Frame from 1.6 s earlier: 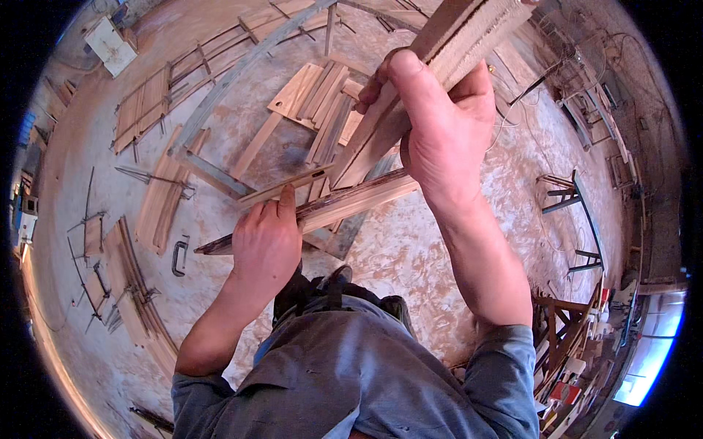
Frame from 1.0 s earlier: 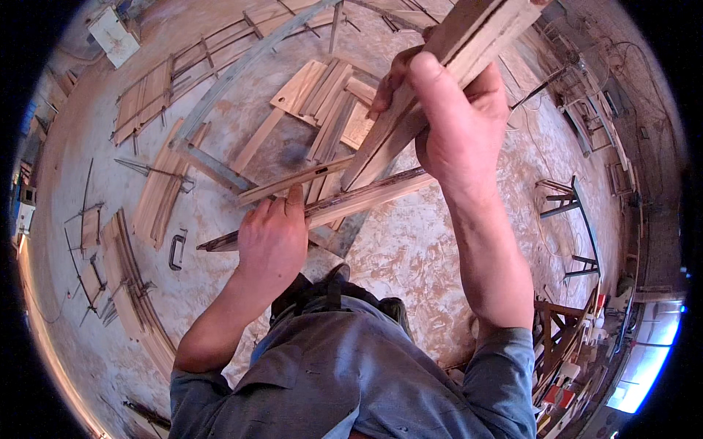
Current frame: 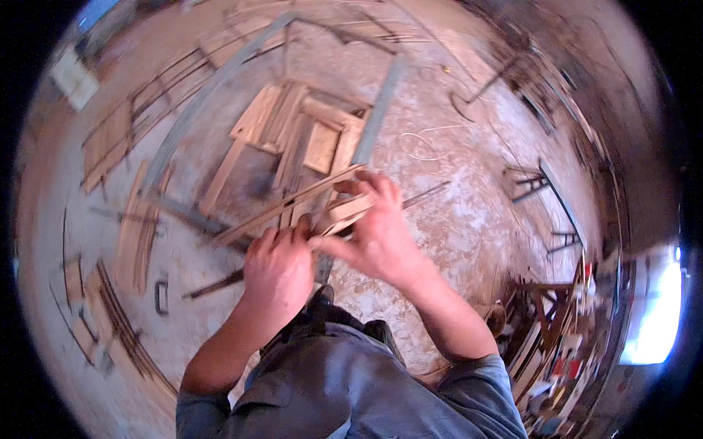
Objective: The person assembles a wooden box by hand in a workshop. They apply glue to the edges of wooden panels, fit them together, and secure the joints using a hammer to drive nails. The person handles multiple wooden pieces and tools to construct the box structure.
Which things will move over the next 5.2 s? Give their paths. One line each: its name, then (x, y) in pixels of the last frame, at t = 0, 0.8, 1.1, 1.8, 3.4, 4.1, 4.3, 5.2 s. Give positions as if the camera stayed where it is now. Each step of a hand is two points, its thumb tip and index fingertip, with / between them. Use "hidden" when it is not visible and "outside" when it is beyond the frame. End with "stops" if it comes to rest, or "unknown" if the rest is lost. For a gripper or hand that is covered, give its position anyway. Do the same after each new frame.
wide wooden panel with edge rail: (316, 239) (354, 232) (322, 215) hidden (313, 224) (313, 224) (313, 224) (320, 234)
short straight wooden strip with tenon: (345, 213) hidden hidden hidden hidden (322, 208) stops
claw hammer with black handle: hidden hidden hidden (574, 356) hidden (550, 310) (556, 283) (470, 189)
left hand: (302, 251)/(299, 230) (283, 250)/(268, 214) (240, 227)/(232, 188) (399, 285)/(394, 265) (440, 342)/(424, 336) (333, 314)/(302, 306) (304, 290)/(255, 274) (314, 240)/(298, 225)
right hand: (319, 244)/(339, 206) (396, 321)/(404, 313) (401, 335)/(409, 329) (530, 343)/(525, 341) (553, 353)/(551, 351) (559, 297)/(553, 299) (560, 269)/(553, 271) (487, 234)/(488, 204)

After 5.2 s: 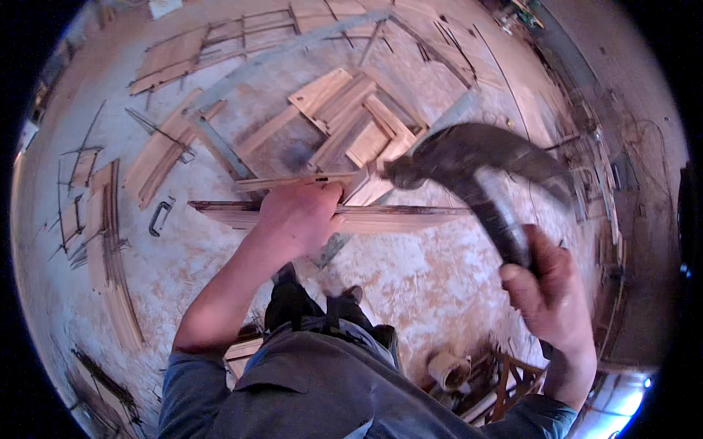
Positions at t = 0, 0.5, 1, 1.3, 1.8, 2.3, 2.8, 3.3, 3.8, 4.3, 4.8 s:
wide wooden panel with edge rail: (343, 218) (305, 232) (306, 248) (305, 249) (305, 249) (303, 249) (302, 248) (302, 248) (301, 248) (306, 242) (344, 230)
short straight wooden strip with tenon: (360, 187) (372, 209) (356, 217) (355, 218) (351, 216) (346, 214) (343, 211) (342, 212) (340, 212) (336, 207) (361, 210)
claw hammer with black handle: (507, 225) (538, 286) (590, 356) (582, 352) (525, 336) (520, 325) (531, 339) (486, 313) (498, 322) (463, 314) (471, 231)
left hand: (339, 218)/(330, 198) (340, 224)/(337, 205) (348, 229)/(343, 211) (345, 230)/(341, 213) (348, 227)/(343, 217) (349, 221)/(342, 214) (347, 222)/(341, 208) (347, 226)/(341, 216) (346, 227)/(339, 221) (340, 228)/(337, 218) (340, 232)/(335, 217)
right hand: (506, 274)/(516, 249) (504, 307)/(520, 297) (503, 329)/(524, 328) (502, 338)/(526, 334) (473, 337)/(488, 343) (446, 318)/(473, 318) (453, 322)/(473, 322) (430, 306)/(453, 321) (436, 318)/(454, 322) (419, 316)/(438, 325) (440, 259)/(443, 251)

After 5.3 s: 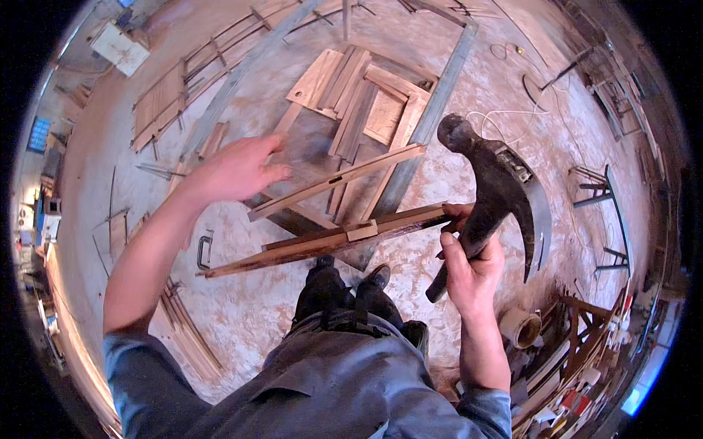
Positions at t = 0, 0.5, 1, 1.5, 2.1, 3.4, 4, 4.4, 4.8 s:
wide wooden panel with edge rail: (343, 241) (344, 239) (343, 235) (328, 237) (326, 234) (374, 218) (389, 219) (391, 220) (381, 229)
short straight wooden strip with tenon: (361, 230) (362, 231) (355, 215) (361, 196) hidden hidden hidden hidden hidden
curved grooved wooden rail with mortise: (335, 179) (340, 177) (350, 158) (349, 181) (364, 173) (409, 146) (405, 165) (402, 173) (381, 181)
claw hammer with black handle: (481, 225) (485, 236) (464, 218) (446, 219) (438, 214) (437, 219) (558, 186) (556, 195) (548, 192)
left hand: (289, 176)/(281, 152) (310, 203)/(306, 199) (311, 166)/(306, 180) (307, 194)/(300, 196) (308, 206)/(298, 169) (288, 214)/(299, 149) (290, 222)/(300, 163) (288, 227)/(300, 171) (292, 228)/(303, 176)
right hand: (442, 239)/(454, 211) (445, 235)/(460, 215) (432, 216)/(453, 193) (420, 211)/(437, 197) (414, 207)/(442, 192) (414, 222)/(437, 202) (553, 200)/(559, 206) (553, 212)/(556, 214) (537, 227)/(546, 229)

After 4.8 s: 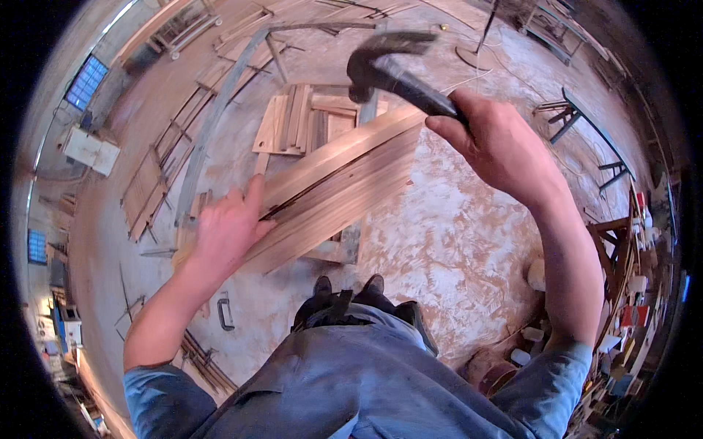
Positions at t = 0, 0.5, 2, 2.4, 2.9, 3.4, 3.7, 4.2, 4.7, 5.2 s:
wide wooden panel with edge rail: (335, 203) (321, 212) (311, 220) (307, 222) (305, 221) (310, 222) (314, 219) (345, 199) (344, 199) (339, 198)
curved grooved wooden rail with mortise: (319, 165) (308, 178) (298, 188) (292, 189) (289, 190) (295, 189) (297, 184) (322, 150) (324, 150) (317, 154)
claw hammer with black handle: (431, 101) (385, 152) (362, 174) (346, 177) (336, 169) (349, 144) (362, 138) (429, 121) (408, 115) (411, 79)
left hand: (266, 226)/(259, 180) (273, 228)/(263, 186) (270, 231)/(254, 195) (265, 228)/(247, 204) (265, 228)/(249, 203) (265, 230)/(253, 200) (263, 233)/(251, 198) (298, 193)/(281, 162) (295, 194)/(280, 164) (301, 194)/(285, 167)
right hand: (433, 129)/(455, 132) (395, 165)/(422, 160) (370, 197)/(398, 189) (358, 192)/(385, 181) (350, 188)/(378, 173) (361, 183)/(389, 171) (374, 163)/(404, 150) (430, 139)/(452, 138) (408, 127)/(429, 124) (411, 116)/(431, 115)

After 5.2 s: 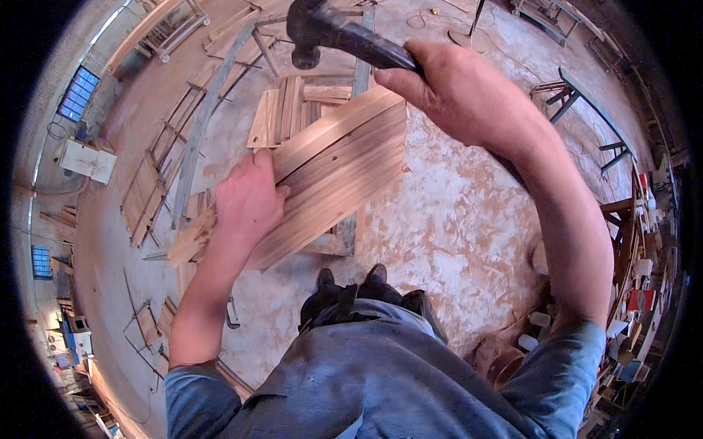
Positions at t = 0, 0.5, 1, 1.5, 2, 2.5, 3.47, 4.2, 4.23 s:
wide wooden panel with edge rail: (327, 189) (319, 192) (314, 198) (306, 165) (312, 197) (324, 233) (307, 234) (302, 241) (302, 241)
curved grooved wooden rail with mortise: (302, 145) (297, 152) (290, 161) (275, 116) (284, 140) (300, 182) (276, 190) (263, 204) (263, 204)
claw hammer with black handle: (390, 57) (391, 104) (342, 121) (445, 262) (442, 301) (438, 288) (437, 259) (397, 258) (397, 261)
left hand: (287, 188)/(269, 161) (265, 203)/(245, 171) (260, 202)/(241, 180) (252, 141)/(231, 142) (249, 167)/(243, 178) (266, 195)/(263, 207) (261, 261)/(246, 253) (268, 283)/(271, 283) (268, 283)/(272, 283)
right hand: (392, 96)/(416, 94) (392, 125)/(419, 124) (347, 144)/(372, 131) (432, 255)/(438, 265) (435, 291)/(437, 302) (431, 282)/(434, 293) (431, 257)/(436, 265) (391, 261)/(399, 267) (391, 263)/(399, 269)

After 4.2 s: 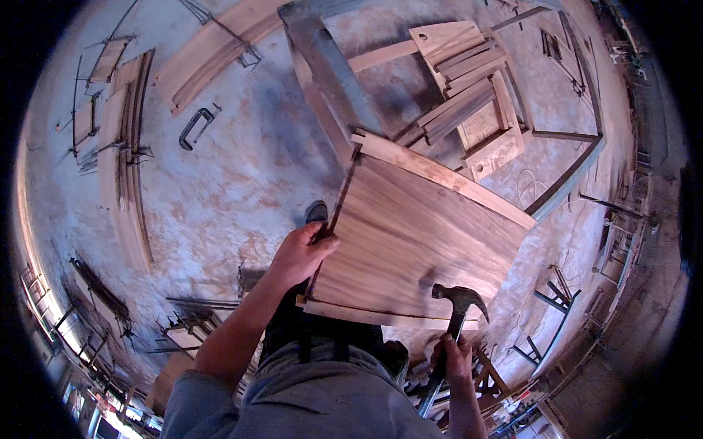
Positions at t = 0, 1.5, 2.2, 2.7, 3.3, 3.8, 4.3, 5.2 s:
wide wooden panel with edge rail: (415, 241) (411, 245) (433, 251) (432, 246) (432, 245) (449, 253) (438, 247) (442, 248)
curved grooved wooden rail with mortise: (447, 178) (456, 182) (476, 187) (476, 182) (476, 179) (483, 189) (468, 182) (470, 185)
claw hammer with black handle: (450, 338) (434, 362) (486, 367) (466, 352) (466, 352) (486, 334) (511, 285) (513, 279)
left hand: (336, 241)/(331, 235) (338, 323)/(331, 312) (406, 316)/(426, 291) (411, 301)/(426, 289) (410, 301)/(422, 288) (425, 307)/(448, 274) (486, 198)/(480, 176) (487, 193)/(477, 182)
right hand: (447, 336)/(443, 341) (423, 365)/(426, 363) (495, 357)/(489, 355) (473, 340)/(463, 342) (473, 339)/(463, 343) (497, 321)/(487, 323) (523, 263)/(513, 267) (523, 260)/(512, 263)

